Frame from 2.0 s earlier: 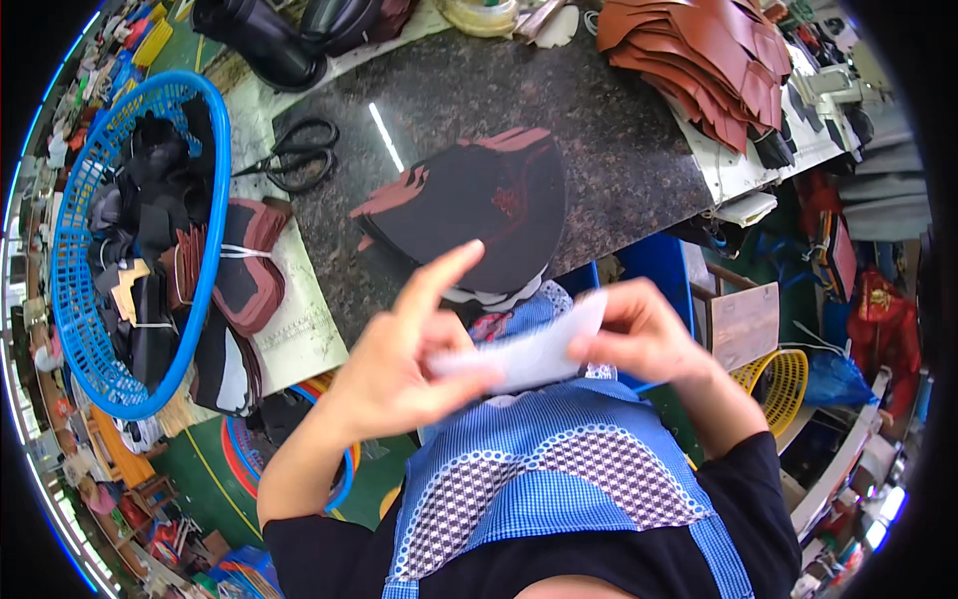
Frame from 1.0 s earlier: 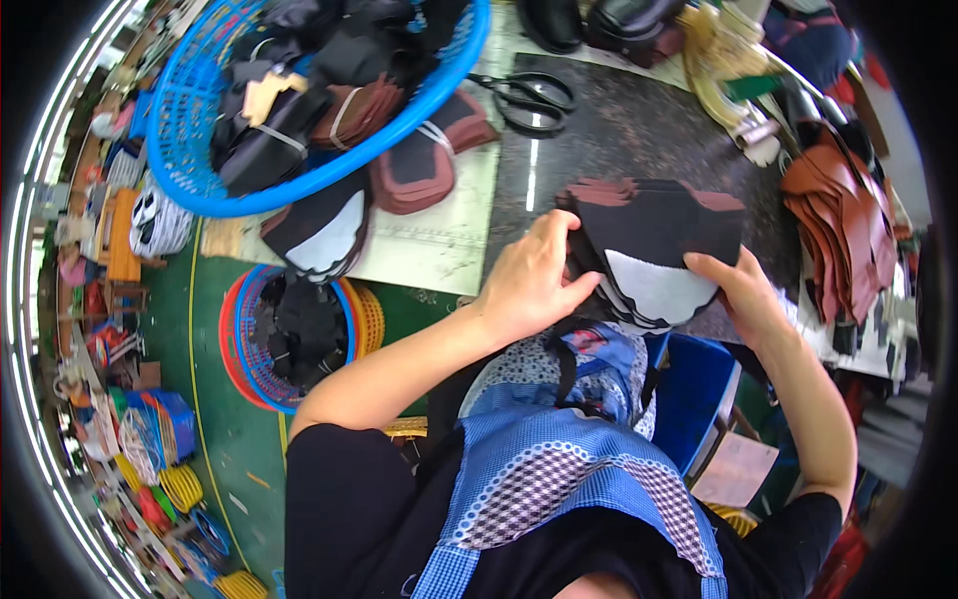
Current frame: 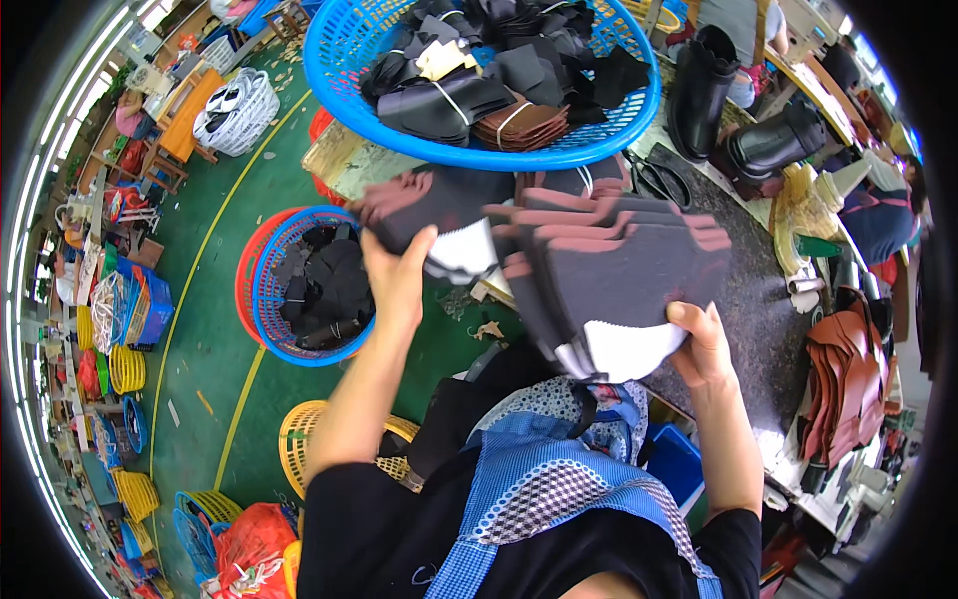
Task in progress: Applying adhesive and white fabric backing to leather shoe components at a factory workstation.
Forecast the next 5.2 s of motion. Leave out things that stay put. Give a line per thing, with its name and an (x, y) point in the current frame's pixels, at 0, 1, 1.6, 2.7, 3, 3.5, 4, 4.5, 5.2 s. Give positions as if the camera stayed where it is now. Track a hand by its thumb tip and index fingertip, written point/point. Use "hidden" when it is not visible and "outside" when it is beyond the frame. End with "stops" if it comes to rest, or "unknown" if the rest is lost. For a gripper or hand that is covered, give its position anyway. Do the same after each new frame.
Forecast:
white serrated toe backing piece: (629, 349) (639, 356) (594, 344) (455, 473) (424, 475) (417, 507) (387, 478) (390, 466) (384, 470)
stack of black leather vamps: (614, 277) (679, 323) (620, 264) (403, 423) (375, 429) (396, 444) (363, 474) (375, 474) (383, 477)
smaller stack of black vamps with white backing: (437, 217) (694, 285) (691, 274) hidden hidden hidden hidden hidden hidden
white tying band: hidden hidden hidden hidden hidden hidden (324, 466) (329, 476) (373, 487)
left hand: (430, 232)/(389, 209) (655, 342)/(665, 276) (596, 286)/(606, 256) (366, 496)/(368, 440) (346, 494)/(351, 443) (356, 516)/(360, 471) (345, 502)/(347, 486) (368, 489)/(362, 494) (382, 505)/(393, 489)
right hand: (670, 309)/(654, 272) (697, 372)/(724, 323) (813, 315)/(817, 311) (413, 392)/(376, 379) (361, 358)/(348, 377) (346, 368)/(345, 395) (360, 484)/(354, 476) (345, 477)/(349, 477) (372, 478)/(365, 452)

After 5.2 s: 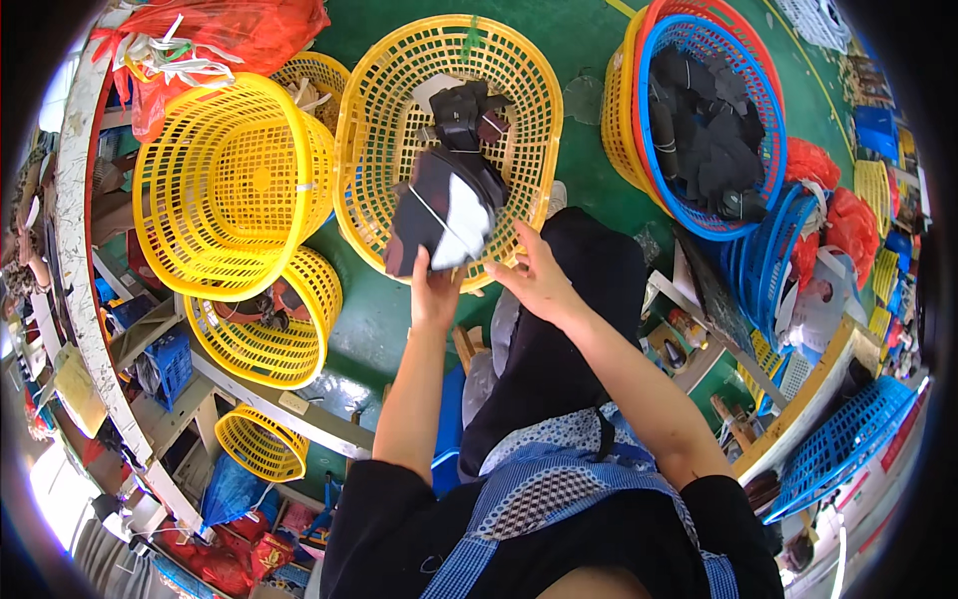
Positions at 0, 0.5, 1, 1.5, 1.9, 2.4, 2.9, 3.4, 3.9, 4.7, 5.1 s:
white serrated toe backing piece: (465, 225) (447, 165) (447, 165) (447, 165) (447, 165) (447, 165) (447, 165) (447, 165) (447, 165) hidden hidden
stack of black leather vamps: (445, 214) (440, 162) (440, 162) (440, 162) (440, 162) (440, 162) (440, 162) (440, 162) (440, 162) hidden hidden
blue basket of leather bundles: (841, 446) (841, 446) (841, 446) (841, 446) (843, 442) (859, 429) (847, 449) (839, 477) (901, 332) (564, 118) (534, 81)
left hand: (421, 251)/(438, 244) (664, 328)/(669, 313) (679, 517)/(710, 486) (824, 463)/(835, 405) (847, 399)/(843, 394) (901, 340)/(897, 327) (891, 389)/(883, 380) (889, 408)/(882, 407) unknown
right hand: (495, 267)/(521, 229) (651, 359)/(626, 379) (693, 512)/(680, 466) (672, 580)/(657, 578) (725, 544)/(727, 522) (783, 475)/(773, 468) (749, 510)/(762, 513) (753, 515)/(760, 511) (793, 486)/(776, 499) (790, 428)/(776, 444) (796, 436)/(771, 446)

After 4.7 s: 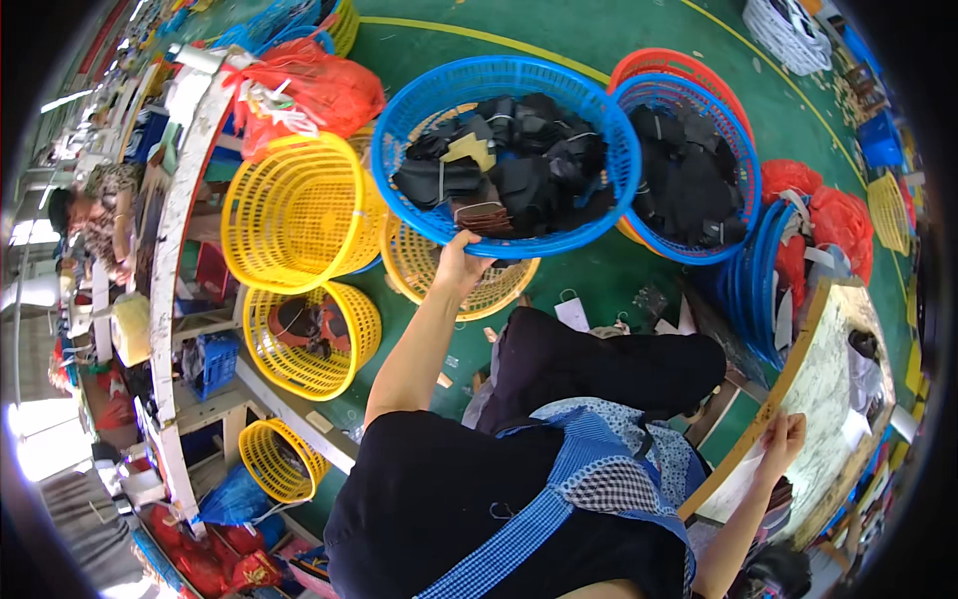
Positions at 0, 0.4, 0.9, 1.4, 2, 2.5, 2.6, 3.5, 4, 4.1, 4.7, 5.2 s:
blue basket of leather bundles: (506, 157) (516, 148) (474, 171) (465, 190) (556, 220) stops
tied bundle of maroon-edged black pieces: (765, 482) (765, 482) (765, 482) (765, 482) (765, 482) (775, 481) (813, 438) (845, 423) stops
left hand: (475, 236)/(484, 230) (530, 233)/(532, 234) (524, 230)/(527, 234) (510, 262)/(514, 273) (673, 514)/(708, 509) (765, 479)/(803, 475) (808, 430)/(839, 436) outside outside outside outside outside
right hand: (790, 407)/(779, 430) (800, 416)/(773, 433) (785, 412)/(774, 435) (790, 414)/(777, 437) (706, 508)/(697, 445) outside outside outside outside outside outside outside

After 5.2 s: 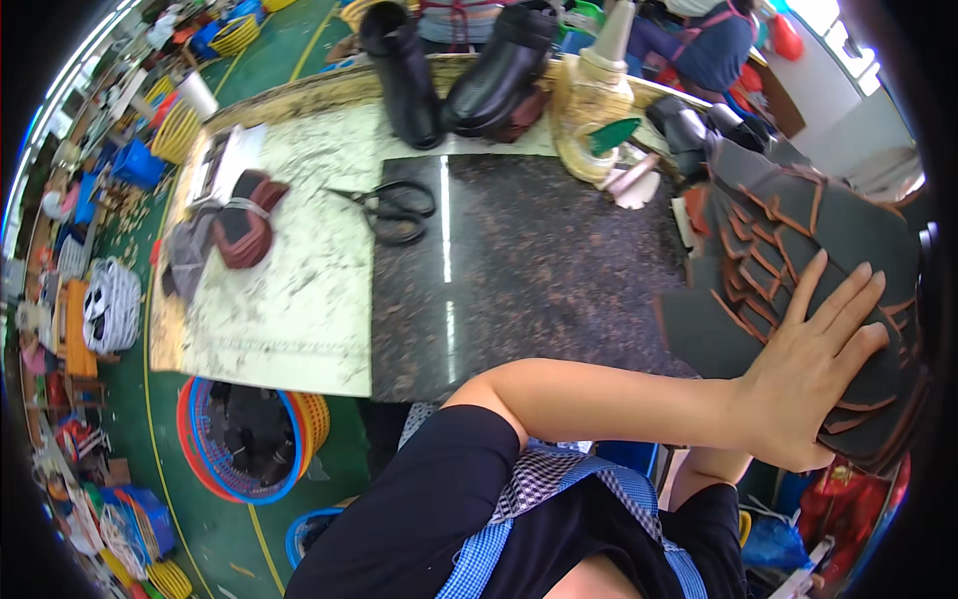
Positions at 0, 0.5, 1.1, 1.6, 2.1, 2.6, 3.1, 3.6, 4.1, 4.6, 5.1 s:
large pile of brown leather uppers: (808, 299) (391, 206) (421, 180) (408, 183) (427, 183) (446, 169) stops
small batch of brown leather uppers: hidden (746, 233) (746, 233) (746, 233) (746, 233) (739, 236) (746, 242) (629, 273) (464, 210) (499, 219) (499, 219)
few remaining brown leather uppers: hidden hidden hidden hidden hidden hidden hidden (763, 234) (763, 234) (772, 212) (755, 249)
wooden-handled hammer: (633, 174) (633, 174) (659, 172) (674, 188) stops
left hand: (818, 441)/(868, 331) (440, 281)/(394, 207) (473, 228)/(474, 163) (459, 240)/(440, 174) (422, 267)/(432, 212) (421, 278)/(431, 241) (429, 292)/(437, 262) (600, 266)/(613, 253) (399, 249)/(414, 258) (449, 305)/(450, 304) (503, 331)/(508, 318)
right hand: (787, 298)/(766, 260) (438, 182)/(408, 169) (632, 203)/(641, 205) (460, 186)/(459, 147) (475, 212)/(484, 178) (752, 254)/(759, 224) (765, 271)/(766, 246) (647, 348)/(638, 336) (699, 232)/(699, 210) (826, 214)/(819, 193) (783, 281)/(786, 259)

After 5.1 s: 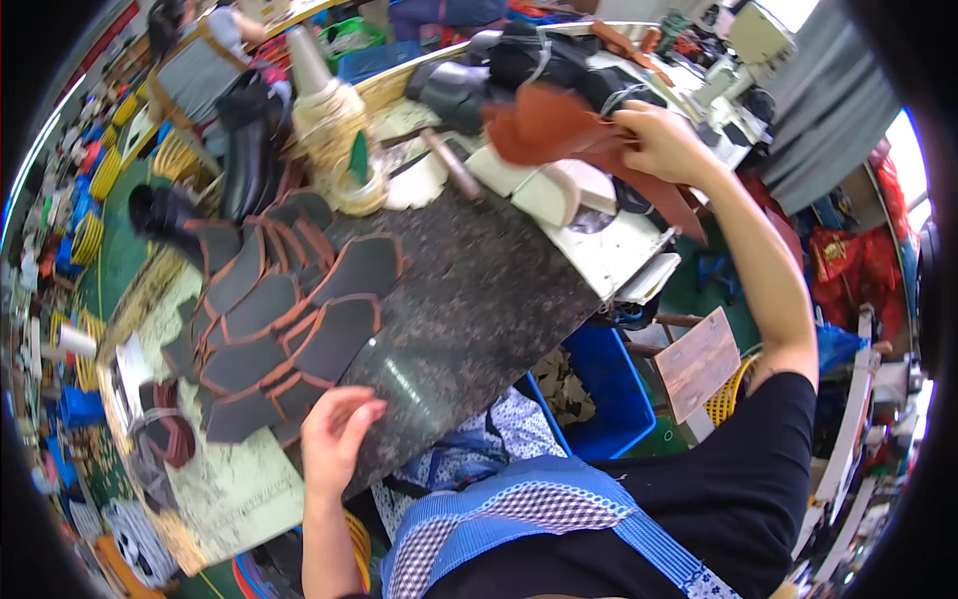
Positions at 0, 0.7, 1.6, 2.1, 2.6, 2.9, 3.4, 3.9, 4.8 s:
few remaining brown leather uppers: (584, 147) (289, 356) (320, 368) stops
single brown leather upper with dark lining: hidden (253, 362) (372, 496) (366, 427) (368, 424) (375, 423) stops
thick tied bundle of cream heel pieces: (527, 186) (527, 186) (527, 186) (530, 171) (497, 183) stops
thin stack of cream heel pieces: (591, 186) (591, 186) (591, 186) (576, 175) (563, 166) (562, 169) (518, 321) (450, 222) (496, 268)
left hand: (372, 405)/(371, 390) (189, 454)/(216, 423) (329, 517)/(325, 521) (391, 465)/(383, 443) (422, 439)/(427, 415) (412, 429)/(416, 405) (494, 352)/(497, 303) (462, 255)/(446, 227) (459, 291)/(472, 258)
right hand: (634, 155)/(624, 132) (268, 326)/(276, 334) (332, 547)/(292, 527) (544, 194)/(573, 168) (554, 164)/(561, 153) (564, 194)/(588, 166) (535, 332)/(534, 303) (642, 268)/(650, 272) (511, 304)/(519, 264)

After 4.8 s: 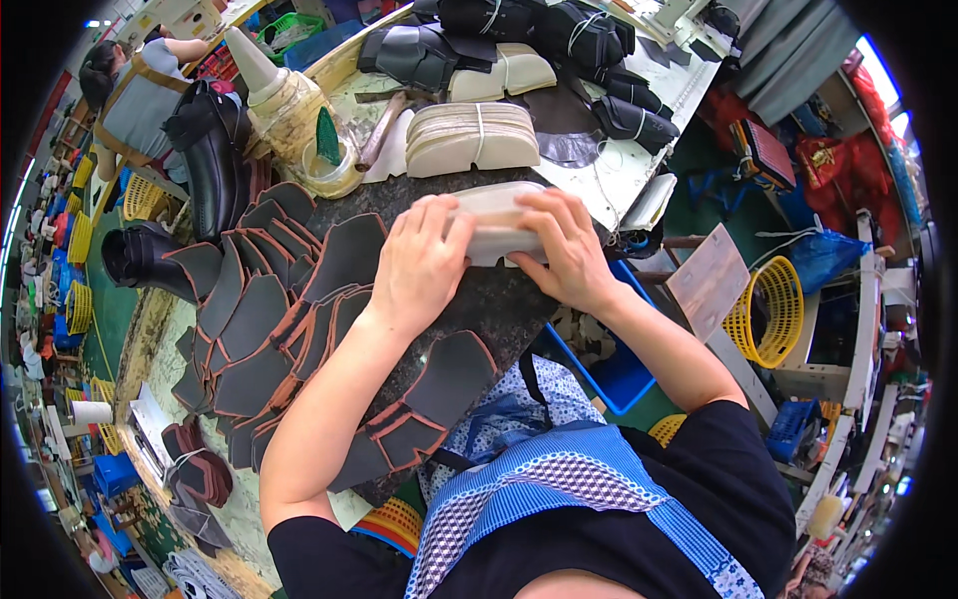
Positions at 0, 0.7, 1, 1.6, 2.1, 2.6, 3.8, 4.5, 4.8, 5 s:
single brown leather upper with dark lining: (407, 419) (407, 419) (397, 428) (388, 413) stops
white heel backing piece: hidden hidden hidden (470, 312) (444, 375) (434, 422) (537, 461) (471, 498) (412, 430) (407, 420)
heel piece with tan paper side: hidden hidden hidden (496, 228) (484, 148) (487, 209) stops
blue plastic scrap bin: (611, 347) (611, 347) (611, 347) (611, 347) (611, 347) (609, 321) (591, 363) stops
left hand: (460, 254)/(466, 218) (453, 315)/(434, 265) (489, 429)/(464, 372) (449, 287)/(440, 280) (365, 368)/(377, 348) (355, 422)/(354, 396) (532, 452)/(526, 397) (449, 517)/(425, 520) (382, 460)/(366, 468) (374, 443)/(359, 448)
right hand: (517, 256)/(517, 212) (510, 218)/(520, 204) (506, 202)/(515, 191) (496, 262)/(491, 251) (511, 112)/(502, 97) (560, 361)/(566, 343) (549, 443)/(557, 453) (602, 362)/(615, 363) (445, 419)/(467, 399) (432, 407)/(457, 384)

